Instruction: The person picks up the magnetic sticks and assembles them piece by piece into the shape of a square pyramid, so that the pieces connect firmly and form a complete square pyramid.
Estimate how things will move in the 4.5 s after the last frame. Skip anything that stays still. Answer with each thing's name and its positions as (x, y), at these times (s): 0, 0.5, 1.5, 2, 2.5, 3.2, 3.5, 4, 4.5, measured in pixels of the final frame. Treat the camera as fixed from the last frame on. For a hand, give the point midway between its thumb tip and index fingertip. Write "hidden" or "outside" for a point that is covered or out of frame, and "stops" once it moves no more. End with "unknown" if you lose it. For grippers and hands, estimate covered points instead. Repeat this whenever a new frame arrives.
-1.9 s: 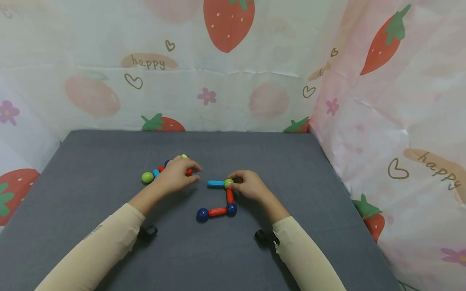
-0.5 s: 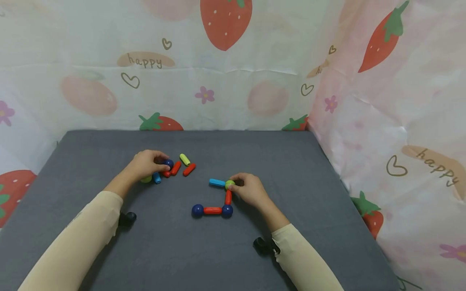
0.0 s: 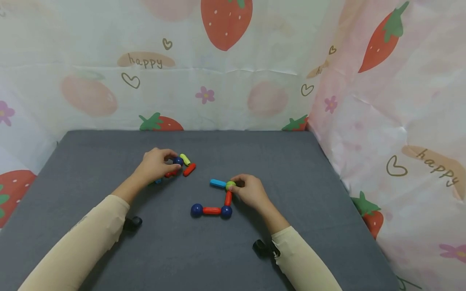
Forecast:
dark blue magnetic ball: (178, 162) (198, 173) (206, 181) (205, 182) (205, 182) (206, 182) (208, 180) (212, 180) (213, 182)
left hand: (181, 160) (199, 172) (206, 179) (206, 180) (206, 180) (206, 180) (203, 176) (188, 169) (190, 169)
right hand: (227, 182) (227, 182) (227, 182) (226, 182) (218, 180) (216, 183) (218, 182) (222, 184) (223, 185)

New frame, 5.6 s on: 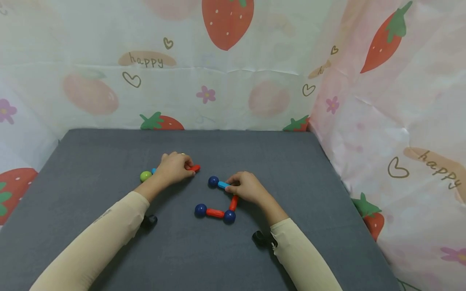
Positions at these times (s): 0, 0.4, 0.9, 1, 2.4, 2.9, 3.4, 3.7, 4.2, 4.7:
red magnetic stick: (194, 169) (197, 176) (201, 184) (202, 185) (207, 195) (207, 195) (207, 195) (207, 195) (207, 185) (211, 181)
left hand: (194, 169) (197, 177) (201, 184) (202, 184) (205, 194) (205, 194) (205, 194) (205, 194) (205, 183) (209, 178)

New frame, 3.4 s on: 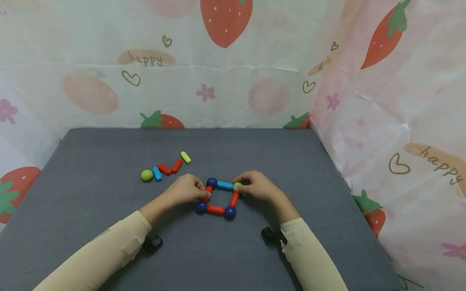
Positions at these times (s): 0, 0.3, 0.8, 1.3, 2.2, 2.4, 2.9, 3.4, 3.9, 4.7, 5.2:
magnetic stick and ball frame: (220, 198) (220, 197) (218, 191) stops
dark blue magnetic ball: (212, 183) (212, 181) (214, 175) (221, 174) (226, 177) stops
red magnetic stick: (208, 193) (207, 193) (207, 183) (211, 179) stops
left hand: (206, 192) (206, 192) (206, 181) (209, 176) (214, 174) (214, 174) (215, 174) (211, 171) (192, 170) (163, 175) (164, 176)
right hand: (231, 183) (230, 182) (231, 182) (228, 180) (227, 183) (227, 182) (225, 173) stops

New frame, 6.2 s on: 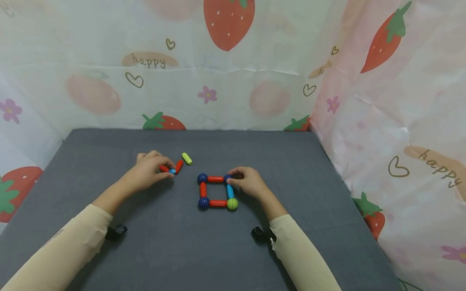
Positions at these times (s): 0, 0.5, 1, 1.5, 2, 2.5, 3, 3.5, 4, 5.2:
dark blue magnetic ball: (228, 179) (228, 179) (228, 179) (228, 178) (226, 177) (221, 176) (217, 173) stops
light blue magnetic stick: (172, 172) (187, 176) (205, 189) (206, 193) (207, 194) (212, 196) stops
left hand: (176, 172) (189, 173) (205, 185) (208, 189) (208, 190) (212, 193) stops
right hand: (225, 175) (225, 175) (225, 175) (225, 175) (223, 174) (219, 172) (215, 170) (215, 170) (223, 181) (227, 187)

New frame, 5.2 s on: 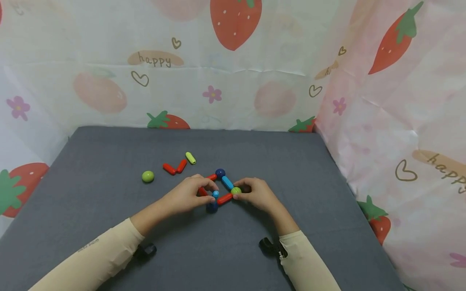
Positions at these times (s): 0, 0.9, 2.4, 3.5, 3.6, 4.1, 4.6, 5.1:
dark blue magnetic ball: (221, 174) (220, 174) (219, 173) (219, 173) (219, 173) (219, 173) (215, 174) (210, 176)
light blue magnetic stick: (216, 196) (215, 197) (216, 197) (217, 197) (216, 197) (217, 197) (223, 197) (231, 194)
red magnetic stick: (169, 168) (169, 168) (170, 167) (192, 170) (194, 172) (199, 179) (201, 183) (204, 189)
left hand: (215, 193) (178, 164) (175, 167) (194, 169) (195, 171) (201, 177) (202, 181) (205, 187)
right hand: (230, 188) (231, 188) (231, 187) (231, 187) (231, 187) (231, 187) (232, 183) (231, 177)

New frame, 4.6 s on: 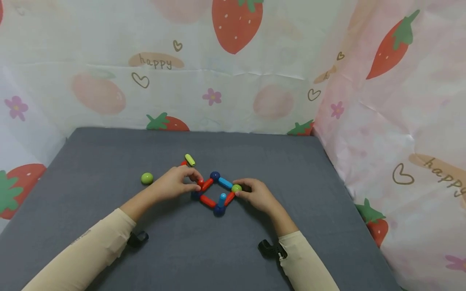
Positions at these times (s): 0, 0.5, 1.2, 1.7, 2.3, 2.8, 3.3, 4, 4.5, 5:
dark blue magnetic ball: (215, 176) (210, 178) (202, 181) (201, 182) (201, 183) (199, 185) stops
red magnetic stick: (207, 184) (206, 187) (203, 195) (203, 196) stops
light blue magnetic stick: (222, 200) (230, 196) (234, 191) (234, 191) (233, 191) (234, 189) stops
red magnetic stick: (200, 185) (204, 192) (208, 198) (209, 198) (209, 198) (210, 199) stops
red magnetic stick: (183, 164) (183, 164) (183, 164) (183, 164) (183, 164) (183, 165) (183, 165) (184, 164) (193, 165) (198, 176)
left hand: (202, 183) (205, 189) (210, 195) (203, 183) (186, 159) (184, 164) (184, 167) (185, 166) (193, 168) (199, 176)
right hand: (231, 185) (231, 179) (224, 173) (233, 186) (230, 194) stops

